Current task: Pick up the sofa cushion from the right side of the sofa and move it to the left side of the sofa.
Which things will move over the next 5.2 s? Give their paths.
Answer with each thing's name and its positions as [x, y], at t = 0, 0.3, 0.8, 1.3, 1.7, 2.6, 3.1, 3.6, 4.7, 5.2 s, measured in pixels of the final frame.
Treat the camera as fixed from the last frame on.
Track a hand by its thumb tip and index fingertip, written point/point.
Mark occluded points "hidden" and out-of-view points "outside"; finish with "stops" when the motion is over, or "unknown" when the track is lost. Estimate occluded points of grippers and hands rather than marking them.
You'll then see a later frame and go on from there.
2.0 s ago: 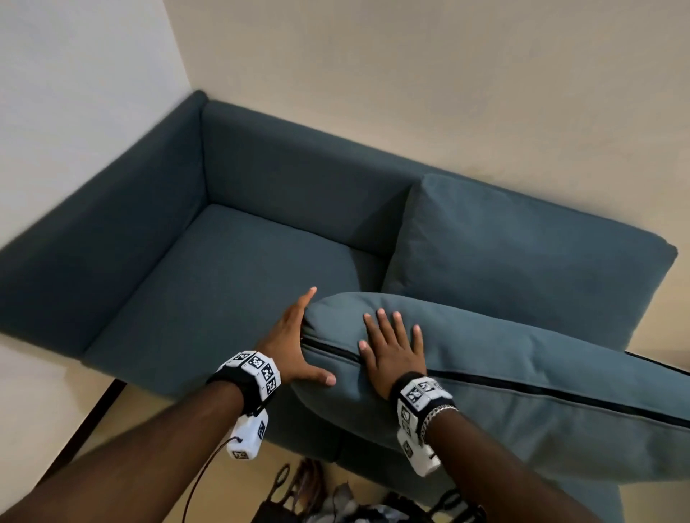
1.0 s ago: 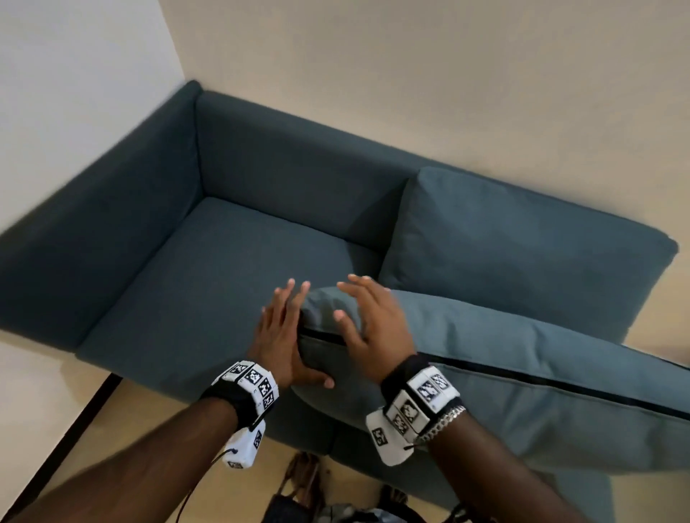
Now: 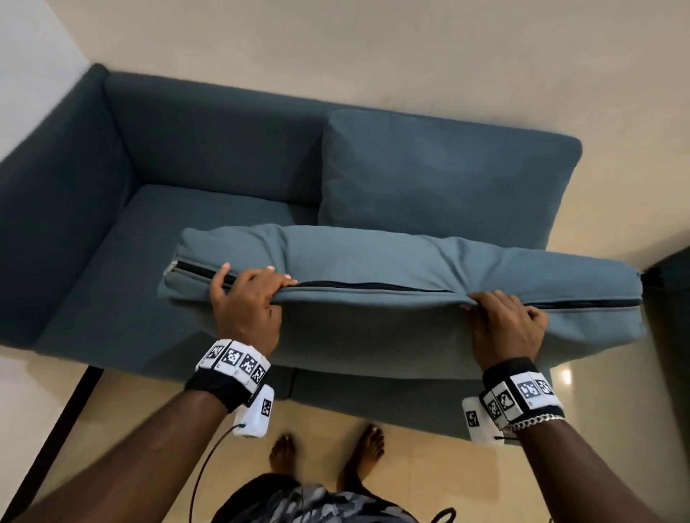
blue-grey zippered sofa cushion: [399, 302] [382, 344] [383, 342] [379, 340] [338, 307] [347, 306] [362, 325] [368, 330] [379, 334] [387, 332]
left hand: [270, 303]/[290, 281] [280, 246]/[290, 241] [323, 331]/[323, 298] [302, 325]/[289, 281] [282, 325]/[267, 276] [286, 322]/[267, 273] [246, 310]/[243, 298] [299, 316]/[295, 289] [385, 307]/[369, 282] [387, 305]/[371, 283]
right hand: [473, 305]/[470, 301] [475, 259]/[481, 269] [411, 304]/[416, 287] [367, 308]/[378, 286] [275, 203]/[291, 175] [290, 228]/[302, 207] [256, 303]/[256, 281] [301, 283]/[307, 273] [424, 294]/[437, 284] [470, 286]/[483, 278]

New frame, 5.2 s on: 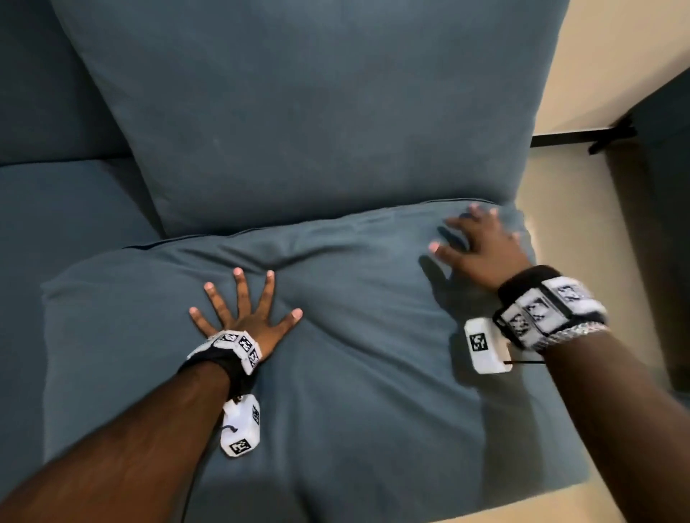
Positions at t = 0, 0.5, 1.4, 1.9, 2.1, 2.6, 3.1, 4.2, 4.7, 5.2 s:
blue-grey zippered sofa cushion: [313, 361] [310, 362] [291, 418] [286, 442] [263, 472] [233, 449] [262, 435] [277, 449] [308, 401] [313, 419]
left hand: [304, 310]/[271, 275] [303, 313]/[271, 275] [278, 346]/[255, 296] [122, 485]/[77, 433] [112, 485]/[63, 442] [45, 519]/[78, 473] [59, 486]/[69, 486] [255, 501]/[237, 452] [278, 393]/[257, 354] [439, 436]/[418, 383]
right hand: [430, 249]/[447, 221] [525, 248]/[548, 216] [356, 368]/[388, 308] [220, 426]/[248, 367] [154, 436]/[180, 378] [2, 515]/[9, 450] outside/[49, 506] [268, 466]/[280, 413] [355, 442]/[368, 386] [486, 413]/[509, 368]

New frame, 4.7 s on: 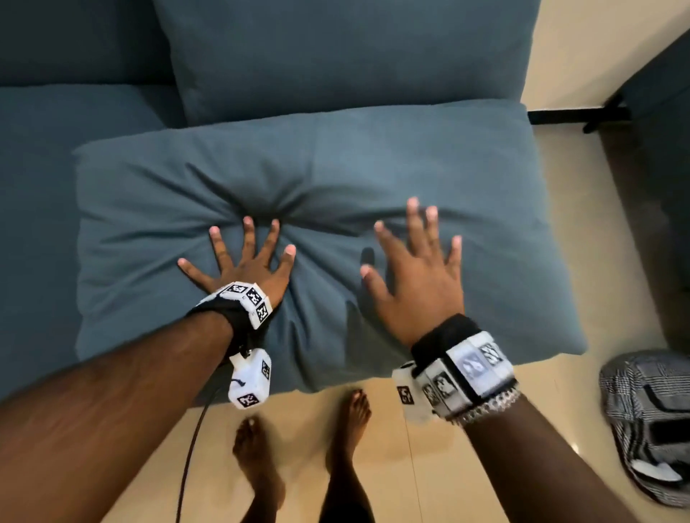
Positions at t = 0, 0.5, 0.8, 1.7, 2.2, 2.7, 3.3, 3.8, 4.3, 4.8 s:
blue-grey zippered sofa cushion: [323, 248] [329, 256] [337, 231] [327, 261] [320, 274] [284, 285] [272, 291] [292, 287] [296, 278] [310, 273]
left hand: [296, 249]/[276, 223] [444, 287]/[425, 235] [428, 242]/[413, 206] [384, 289]/[382, 240] [113, 367]/[90, 371] [98, 402]/[123, 393] [108, 408]/[108, 398] [154, 420]/[236, 402] [182, 391]/[264, 364] [222, 348]/[268, 326]
right hand: [368, 267]/[381, 220] [489, 241]/[509, 202] [527, 232]/[539, 203] [476, 301]/[504, 266] [300, 359]/[336, 310] [113, 414]/[113, 359] [133, 400]/[103, 371] [237, 366]/[238, 318] [315, 350]/[328, 303] [394, 298]/[421, 253]

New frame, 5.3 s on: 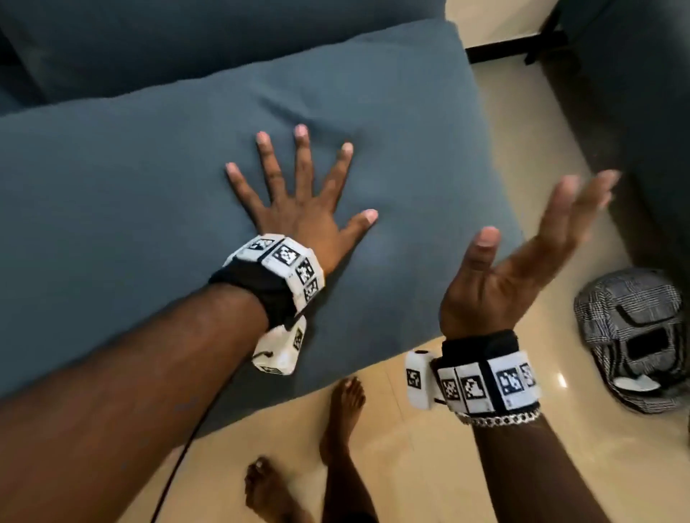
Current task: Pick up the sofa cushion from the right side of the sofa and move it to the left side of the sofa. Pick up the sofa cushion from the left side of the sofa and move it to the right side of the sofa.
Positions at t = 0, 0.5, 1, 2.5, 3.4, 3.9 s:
blue-grey zippered sofa cushion: [232, 232] [292, 201] [278, 219] [218, 239] [119, 1] [69, 7]
left hand: [374, 198]/[340, 143] [359, 175]/[337, 139] [357, 183]/[340, 143] [145, 429]/[151, 398] [61, 86]/outside [44, 26]/outside
right hand: [471, 227]/[519, 187] [470, 228]/[489, 209] [449, 241]/[483, 219] [360, 339]/[338, 320] outside outside

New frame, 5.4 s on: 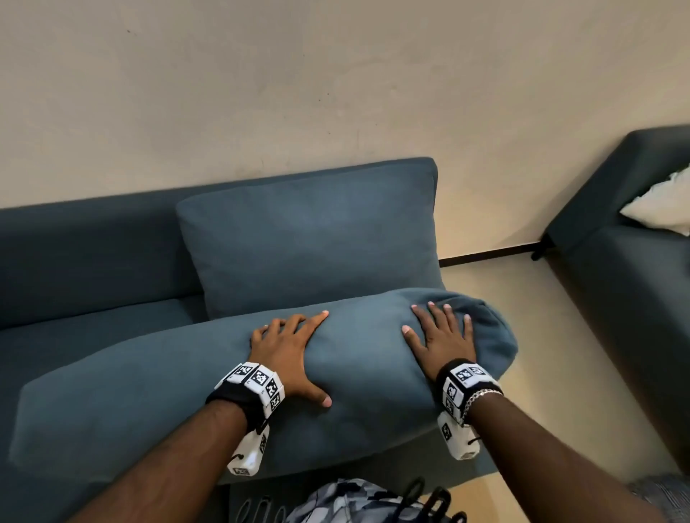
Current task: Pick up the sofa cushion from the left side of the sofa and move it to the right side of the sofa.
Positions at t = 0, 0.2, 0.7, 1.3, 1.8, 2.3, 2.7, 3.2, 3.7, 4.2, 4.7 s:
blue-grey zippered sofa cushion: [280, 388] [284, 388] [281, 400] [286, 412] [276, 426] [279, 431] [270, 432] [258, 424] [268, 418] [267, 415] [236, 409]
left hand: [333, 403]/[326, 310] [330, 403]/[322, 313] [323, 427]/[318, 333] [312, 460]/[306, 353] [271, 478]/[270, 367] [197, 490]/[198, 375] [163, 495]/[168, 379] [137, 479]/[140, 367] [100, 481]/[95, 371] [90, 463]/[57, 367] [74, 486]/[59, 418]
right hand: [406, 318]/[418, 298] [410, 293]/[420, 275] [389, 303]/[397, 279] [325, 371]/[334, 336] [299, 386]/[315, 341] [241, 421]/[268, 380] [205, 413]/[229, 371] [154, 416]/[176, 366] [140, 420]/[156, 378] [105, 426]/[117, 380] [45, 411]/[58, 362]

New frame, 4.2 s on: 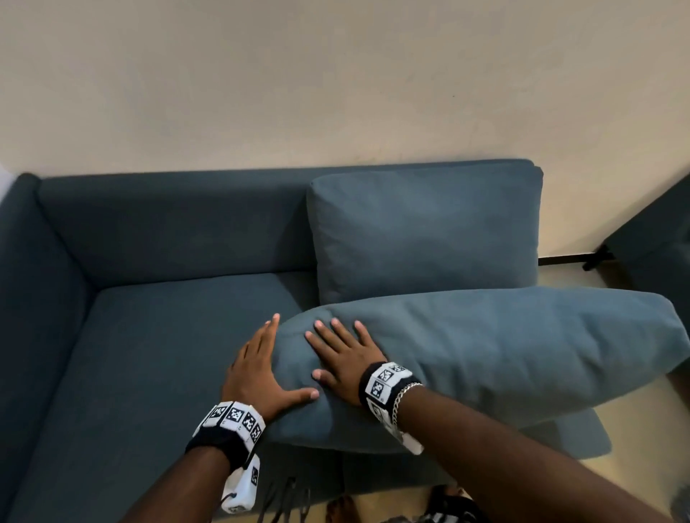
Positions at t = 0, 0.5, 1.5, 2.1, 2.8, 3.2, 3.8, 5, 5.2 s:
blue-grey zippered sofa cushion: [480, 367] [456, 359] [500, 369] [532, 327] [588, 320] [584, 333] [586, 314] [554, 313] [539, 307]
left hand: [321, 395]/[274, 311] [298, 415]/[255, 359] [348, 351]/[298, 280] [654, 255]/[608, 154] [535, 204]/[491, 188] [488, 148]/[472, 174] [576, 177]/[569, 149] [525, 224]/[494, 202] [526, 218]/[497, 193]
right hand: [315, 367]/[313, 330] [289, 344]/[287, 305] [392, 241]/[389, 231] outside/[682, 178] outside outside outside [675, 154]/[656, 138] outside

